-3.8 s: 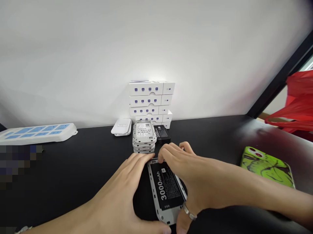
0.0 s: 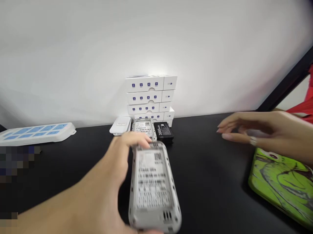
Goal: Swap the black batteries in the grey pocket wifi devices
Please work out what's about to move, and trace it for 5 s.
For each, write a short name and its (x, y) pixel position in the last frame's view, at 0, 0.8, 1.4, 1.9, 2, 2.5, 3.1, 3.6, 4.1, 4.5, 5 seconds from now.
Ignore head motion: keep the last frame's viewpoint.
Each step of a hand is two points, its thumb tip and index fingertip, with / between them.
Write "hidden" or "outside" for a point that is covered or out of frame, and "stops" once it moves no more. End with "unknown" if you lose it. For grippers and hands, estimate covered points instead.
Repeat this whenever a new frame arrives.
grey pocket wifi device: (154, 186) (166, 202) (167, 203) (165, 198) (166, 198) (169, 203) (201, 133) (186, 128) (189, 128) stops
grey pocket wifi device: (144, 127) (144, 127) (144, 127) (144, 127) (144, 127) (144, 127) (143, 132) (142, 134) (161, 204) (164, 202) (166, 204)
black 3000mAh battery: (163, 129) (181, 143) (164, 171) (164, 194) (165, 193) (168, 197) (200, 131) (187, 126) stops
black 3000mAh battery: (162, 132) (162, 132) (162, 132) (162, 132) (162, 132) (162, 132) (162, 132) (162, 132) (166, 133) (171, 135) (163, 183)
left hand: (155, 215)/(150, 143) outside/(164, 164) outside/(160, 161) outside/(162, 162) outside/(163, 163) outside/(163, 165) (151, 143)/(141, 121) (152, 150)/(142, 117) outside/(168, 168) outside/(159, 161) outside/(158, 160)

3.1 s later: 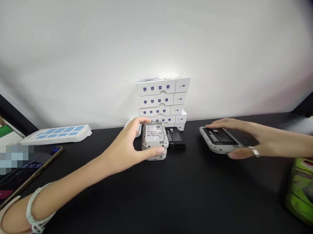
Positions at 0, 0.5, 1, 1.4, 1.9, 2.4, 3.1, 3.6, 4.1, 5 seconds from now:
grey pocket wifi device: (221, 138) (202, 132) (207, 133) stops
grey pocket wifi device: (155, 135) (154, 138) (176, 215) (179, 213) (181, 215) (182, 214) (226, 167) (225, 160) stops
grey pocket wifi device: hidden hidden (154, 138) (154, 138) (154, 138) (154, 138) (154, 138) (154, 137) (157, 149) (175, 216)
black 3000mAh battery: (220, 136) (203, 131) stops
black 3000mAh battery: (175, 136) (175, 136) (179, 137) (185, 139) (178, 191) (181, 208) (226, 164) (225, 158) stops
left hand: (163, 147)/(153, 124) (164, 155)/(154, 120) outside/(184, 176) outside/(172, 167) outside/(172, 167) outside/(173, 170) outside/(173, 173) (167, 153)/(157, 126) (167, 176)/(161, 129) outside/(175, 177)
right hand: (227, 150)/(209, 127) (207, 143)/(195, 117) (184, 151)/(175, 131) (189, 154)/(184, 129) (189, 229)/(173, 172) outside/(168, 181) (243, 190)/(209, 157) (236, 154)/(222, 137) (253, 216)/(216, 179) (182, 150)/(182, 138)

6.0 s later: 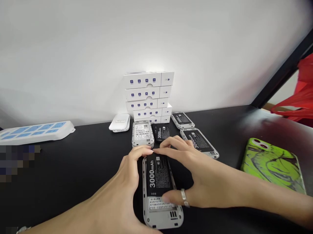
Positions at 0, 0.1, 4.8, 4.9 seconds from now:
grey pocket wifi device: (162, 192) (162, 192) (183, 117) (183, 117)
black 3000mAh battery: (159, 174) (159, 179) (183, 116) (183, 116)
left hand: outside/(151, 153) outside/(150, 153) (168, 226)/(155, 154) (168, 227)/(155, 154)

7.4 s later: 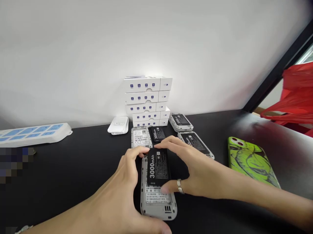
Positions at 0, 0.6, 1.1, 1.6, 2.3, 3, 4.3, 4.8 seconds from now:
grey pocket wifi device: (158, 187) (158, 187) (192, 172) (200, 145) stops
grey pocket wifi device: (141, 138) (141, 138) (141, 138) (141, 138) (152, 171) (151, 173) (182, 114) (180, 117)
black 3000mAh battery: (158, 167) (157, 182) (190, 166) (201, 142) stops
black 3000mAh battery: (157, 134) (157, 134) (157, 134) (157, 134) (158, 135) (154, 147) (182, 111) (179, 115)
left hand: (169, 232)/(146, 151) (165, 231)/(148, 153) (153, 173)/(145, 150) (144, 148)/(142, 129) (156, 207)/(147, 146) (154, 207)/(144, 142) (152, 182)/(144, 142) (152, 180)/(144, 142)
right hand: (162, 194)/(154, 152) outside/(149, 162) (214, 205)/(184, 154) (213, 161)/(194, 135) (163, 147)/(153, 127) (167, 164)/(160, 136) (185, 125)/(181, 111) (185, 122)/(189, 112)

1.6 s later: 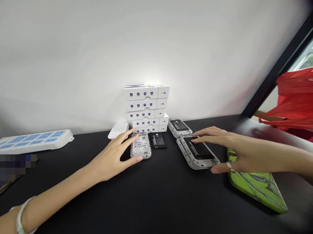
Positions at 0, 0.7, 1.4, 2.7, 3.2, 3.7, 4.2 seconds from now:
grey pocket wifi device: (199, 151) (198, 153) (198, 153) (198, 153) (198, 153) (189, 171) (154, 184)
grey pocket wifi device: (141, 146) (150, 178) (149, 179) (179, 120) (178, 124) stops
black 3000mAh battery: (199, 148) (198, 150) (198, 150) (198, 150) (198, 150) (188, 165) (152, 180)
black 3000mAh battery: (157, 140) (157, 141) (152, 153) (179, 118) (177, 122) stops
left hand: (143, 154)/(141, 136) (154, 215)/(146, 153) (152, 216)/(142, 148) (150, 189)/(143, 148) (150, 188)/(143, 149) (152, 200)/(144, 150) (153, 220)/(147, 153)
right hand: (212, 168)/(192, 141) (162, 154)/(152, 133) (165, 171)/(159, 142) (184, 131)/(179, 117) (183, 128)/(188, 118) (179, 166)/(185, 146) (140, 180)/(153, 163)

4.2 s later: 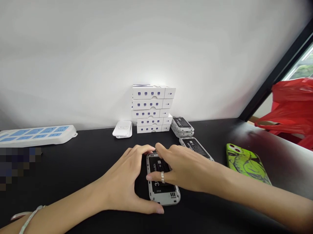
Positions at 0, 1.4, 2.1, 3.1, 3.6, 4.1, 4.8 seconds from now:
grey pocket wifi device: (196, 148) (196, 148) hidden (195, 151) (169, 188) (165, 189) (164, 189)
grey pocket wifi device: (162, 177) (156, 170) (153, 165) (145, 143) stops
black 3000mAh battery: (196, 147) (196, 147) hidden (194, 149) (167, 183) (164, 184) (163, 183)
black 3000mAh battery: (161, 174) (167, 143) (163, 138) stops
left hand: (161, 211)/(155, 150) (155, 192)/(146, 152) (150, 184)/(148, 154) (155, 171)/(146, 143) outside/(166, 162) (168, 229)/(159, 165) (169, 232)/(155, 169)
right hand: (148, 174)/(159, 159) (164, 152)/(161, 141) (163, 149)/(171, 157) (189, 154)/(198, 143) (158, 190)/(167, 171) (155, 198)/(161, 166) (163, 189)/(161, 168)

